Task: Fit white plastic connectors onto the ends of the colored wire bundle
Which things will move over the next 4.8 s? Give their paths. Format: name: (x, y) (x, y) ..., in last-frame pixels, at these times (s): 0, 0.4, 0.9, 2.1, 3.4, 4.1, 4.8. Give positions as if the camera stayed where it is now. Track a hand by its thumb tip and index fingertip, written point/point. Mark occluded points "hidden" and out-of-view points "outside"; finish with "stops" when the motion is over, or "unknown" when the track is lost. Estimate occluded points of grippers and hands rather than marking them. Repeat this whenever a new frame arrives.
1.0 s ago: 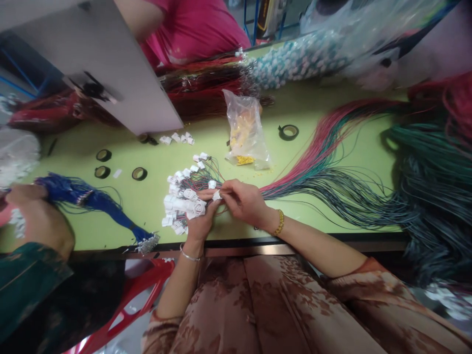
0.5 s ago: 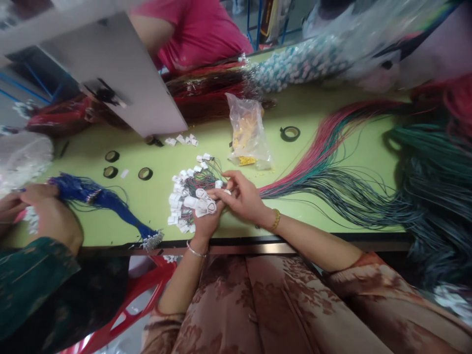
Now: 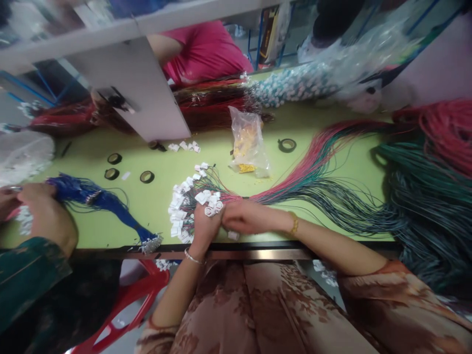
colored wire bundle with white connectors: (199, 200) (199, 201) (199, 198) (199, 200) (203, 190) (199, 188) (198, 190)
left hand: (222, 204)/(220, 197) (222, 202)/(221, 198) (223, 197)/(224, 189) (225, 205)/(223, 196) (235, 203)/(230, 192) (227, 189)/(223, 186) (225, 193)/(224, 187)
right hand: (227, 219)/(227, 224) (231, 174)/(232, 177) (229, 182)/(231, 182) (228, 197)/(228, 200) (248, 185)/(247, 188) (234, 180)/(236, 178) (229, 188)/(226, 189)

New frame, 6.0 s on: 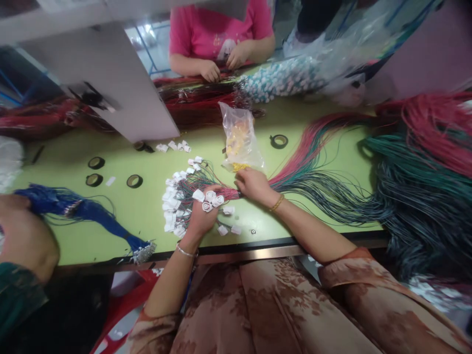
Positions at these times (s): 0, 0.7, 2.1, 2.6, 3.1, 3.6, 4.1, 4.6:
right hand: (239, 180)/(240, 181) (221, 190)/(221, 188) (230, 192)/(224, 189) (245, 176)/(244, 179) (225, 188)/(223, 188) (226, 192)/(224, 189) (227, 193)/(222, 191) (254, 178)/(250, 178)

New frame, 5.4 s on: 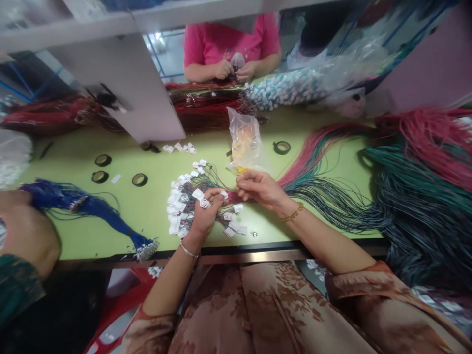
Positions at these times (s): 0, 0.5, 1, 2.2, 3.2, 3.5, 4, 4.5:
right hand: (238, 183)/(238, 182) (229, 193)/(224, 195) (227, 195)/(222, 195) (241, 176)/(246, 176) (223, 182)/(224, 183) (225, 187)/(224, 189) (223, 193)/(219, 189) (224, 198)/(214, 193)

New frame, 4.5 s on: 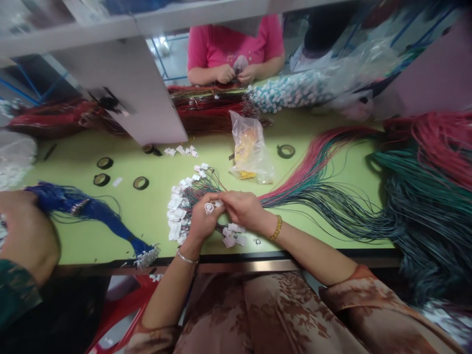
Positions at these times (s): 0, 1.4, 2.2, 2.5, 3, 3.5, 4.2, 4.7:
right hand: (226, 204)/(216, 199) (228, 199)/(229, 201) (231, 199)/(227, 200) (230, 200)/(229, 200) (229, 198)/(236, 192) (229, 206)/(222, 200) (250, 180)/(249, 181) (228, 199)/(228, 197)

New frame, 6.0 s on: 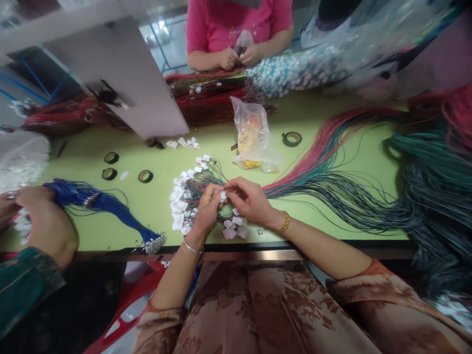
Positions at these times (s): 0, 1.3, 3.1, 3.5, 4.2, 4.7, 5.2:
colored wire bundle with white connectors: (199, 192) (200, 201) (204, 179) (204, 184) (198, 186) stops
left hand: (221, 188)/(222, 193) (267, 241)/(257, 231) (218, 178)/(216, 174) (222, 186)/(218, 178) (213, 182)/(217, 191) (218, 187)/(213, 181) (220, 188)/(214, 182)
right hand: (228, 193)/(224, 191) (207, 223)/(205, 210) (270, 168)/(266, 170) (262, 169)/(267, 170) (222, 177)/(224, 174) (224, 179)/(223, 175) (225, 181)/(222, 183)

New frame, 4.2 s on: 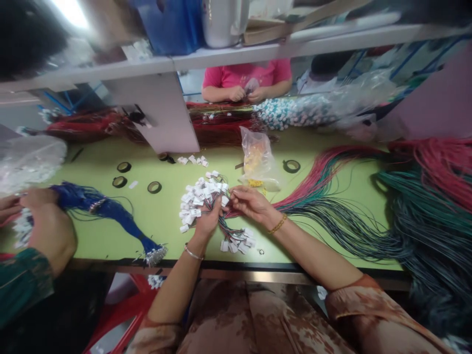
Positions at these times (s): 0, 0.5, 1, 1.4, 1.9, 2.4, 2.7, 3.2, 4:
left hand: (221, 197)/(223, 206) (226, 202)/(221, 196) (228, 204)/(222, 197) (230, 204)/(224, 197) (229, 204)/(224, 197) (229, 204)/(223, 197) (229, 204)/(223, 197) (226, 200)/(223, 195) (230, 201)/(232, 205)
right hand: (231, 193)/(232, 191) (232, 196)/(231, 192) (234, 197)/(230, 199) (232, 199)/(232, 196) (231, 203)/(229, 194) (228, 206)/(229, 196) (229, 204)/(227, 199) (227, 204)/(227, 196) (269, 195)/(265, 195)

